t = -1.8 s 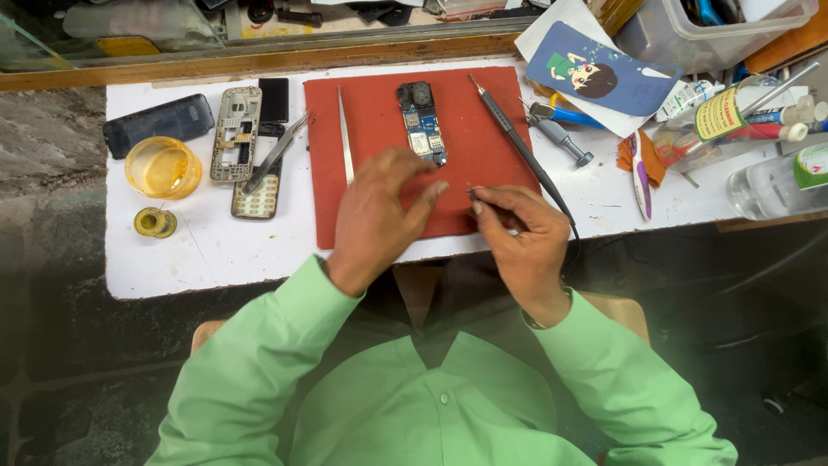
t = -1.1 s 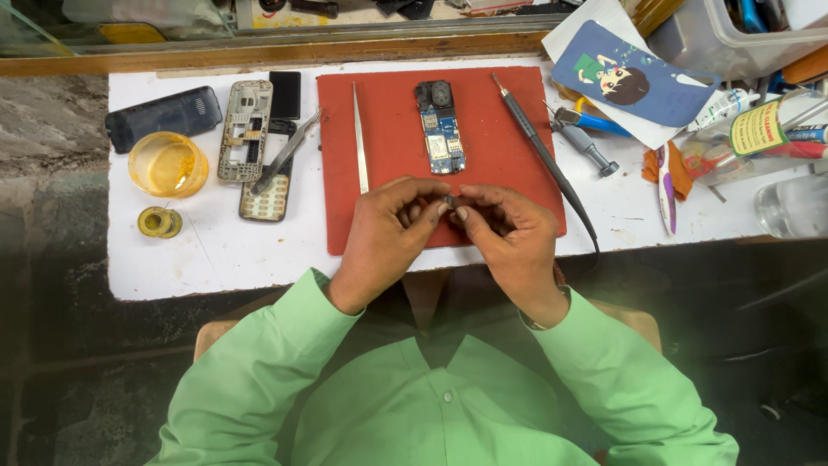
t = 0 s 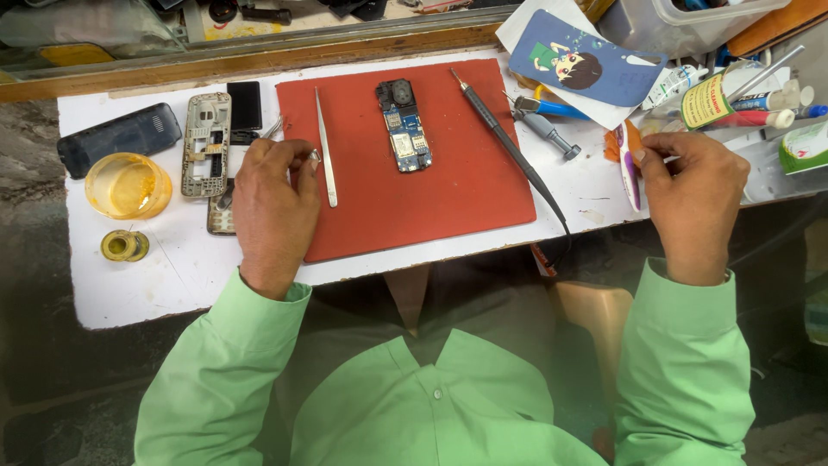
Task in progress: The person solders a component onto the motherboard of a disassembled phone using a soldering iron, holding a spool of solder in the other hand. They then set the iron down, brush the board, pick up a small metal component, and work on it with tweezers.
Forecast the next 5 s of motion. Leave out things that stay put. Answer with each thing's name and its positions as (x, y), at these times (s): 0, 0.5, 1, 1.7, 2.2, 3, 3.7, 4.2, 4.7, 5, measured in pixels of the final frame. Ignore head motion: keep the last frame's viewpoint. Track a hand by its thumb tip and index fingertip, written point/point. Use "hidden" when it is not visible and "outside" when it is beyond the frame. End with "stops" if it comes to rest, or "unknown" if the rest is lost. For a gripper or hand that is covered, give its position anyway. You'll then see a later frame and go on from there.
purple and white toothbrush: (629, 166) (637, 136) (797, 107) hidden hidden (423, 425) (445, 165) (422, 152) (446, 161) (440, 168)
left hand: (311, 164)/(307, 154) (313, 157)/(306, 143) (420, 220)/(410, 178) (419, 216)/(409, 177) (422, 215)/(413, 169) (438, 217)/(415, 156) (434, 212)/(416, 155) stops
right hand: (640, 155)/(648, 149) (629, 150)/(641, 139) (768, 137)/(785, 117) outside outside (457, 420)/(440, 406) (480, 213)/(458, 165) (469, 207)/(447, 159) (478, 209)/(454, 164) (479, 213)/(456, 168)

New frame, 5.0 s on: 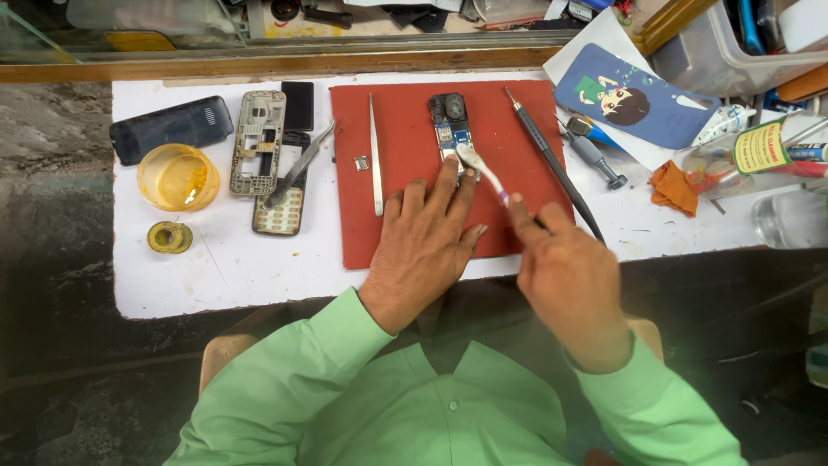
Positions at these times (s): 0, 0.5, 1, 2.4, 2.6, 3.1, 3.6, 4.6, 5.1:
purple and white toothbrush: (499, 190) (493, 169) (489, 195) (484, 191) (655, 189) (704, 169) (701, 179) (692, 204) (692, 204)
orange cloth: (673, 188) (673, 188) (673, 188) (673, 188) (673, 188) (673, 188) (679, 166) (479, 151) (479, 169)
left hand: (478, 230)/(467, 172) (478, 231)/(467, 172) (476, 231)/(467, 174) (477, 230)/(470, 174) (478, 233)/(470, 177) (455, 165)/(416, 111) (462, 125)/(433, 84) (471, 107)/(467, 81) (475, 108)/(473, 82)
right hand: (525, 235)/(507, 188) (528, 224)/(514, 178) (508, 247)/(499, 198) (507, 243)/(498, 192) (639, 240)/(637, 211) (686, 205)/(690, 185) (686, 176)/(695, 171) (481, 176)/(472, 145) (501, 176)/(491, 170)

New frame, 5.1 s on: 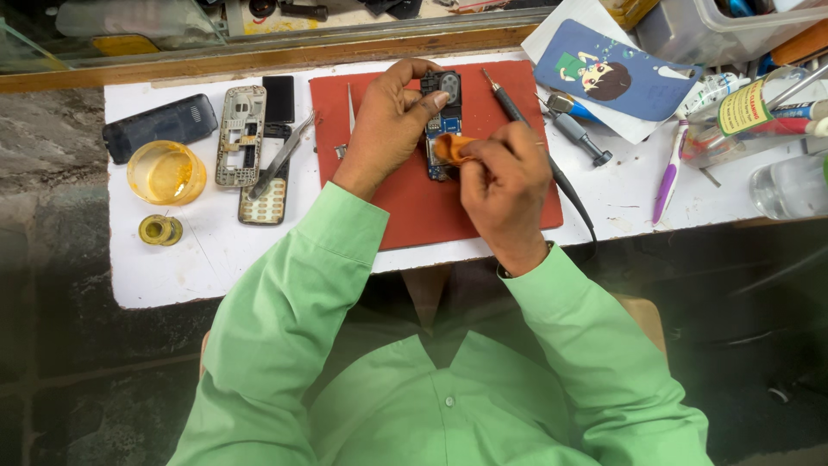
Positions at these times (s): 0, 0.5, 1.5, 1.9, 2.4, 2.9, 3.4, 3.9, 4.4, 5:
orange cloth: (453, 149) (463, 156) (476, 192) (486, 180) (529, 180) (576, 179) (629, 178) stops
blue phone motherboard: (444, 124) (437, 124) (462, 140) (452, 132) (441, 126) stops
blue-handled metal pry tool: (580, 113) (580, 113) (580, 113) (580, 113) (580, 113) (584, 113) (650, 91) (536, 205) (483, 173) (486, 187)
left hand: (449, 90)/(447, 65) (445, 85)/(442, 62) (470, 122)/(472, 83) (460, 109)/(461, 77) (446, 97)/(442, 69) (446, 92)/(440, 65) (446, 90)/(441, 62) (444, 92)/(438, 65) (446, 96)/(440, 68) (447, 98)/(441, 70)
right hand: (478, 156)/(467, 151) (496, 153)/(482, 162) (474, 147)/(473, 156) (480, 145)/(477, 141) (669, 118)/(699, 102) (598, 141)/(597, 118) (634, 110)/(651, 93) (527, 211)/(522, 184) (467, 168)/(476, 144) (469, 182)/(471, 157)

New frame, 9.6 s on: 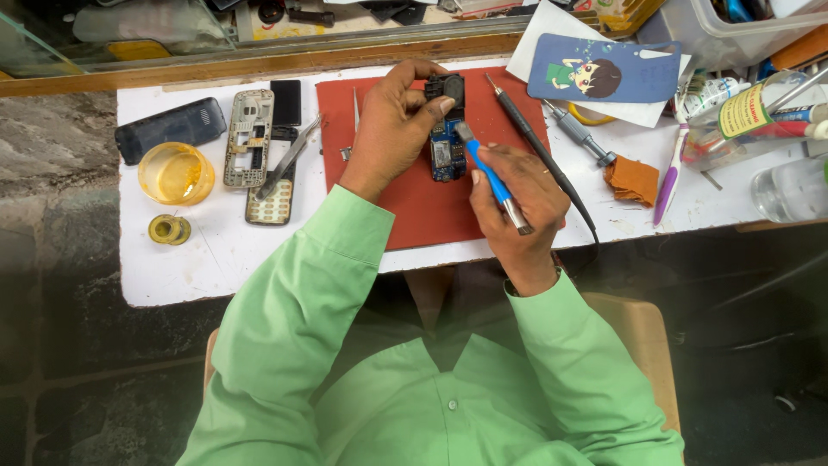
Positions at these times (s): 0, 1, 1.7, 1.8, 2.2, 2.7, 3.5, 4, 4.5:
left hand: (451, 101)/(445, 70) (451, 100)/(445, 72) (451, 101)/(447, 72) (450, 101)/(446, 73) (451, 102)/(446, 73) (452, 101)/(447, 72) (450, 102)/(444, 74) (443, 104)/(432, 78) (440, 167)/(439, 133)

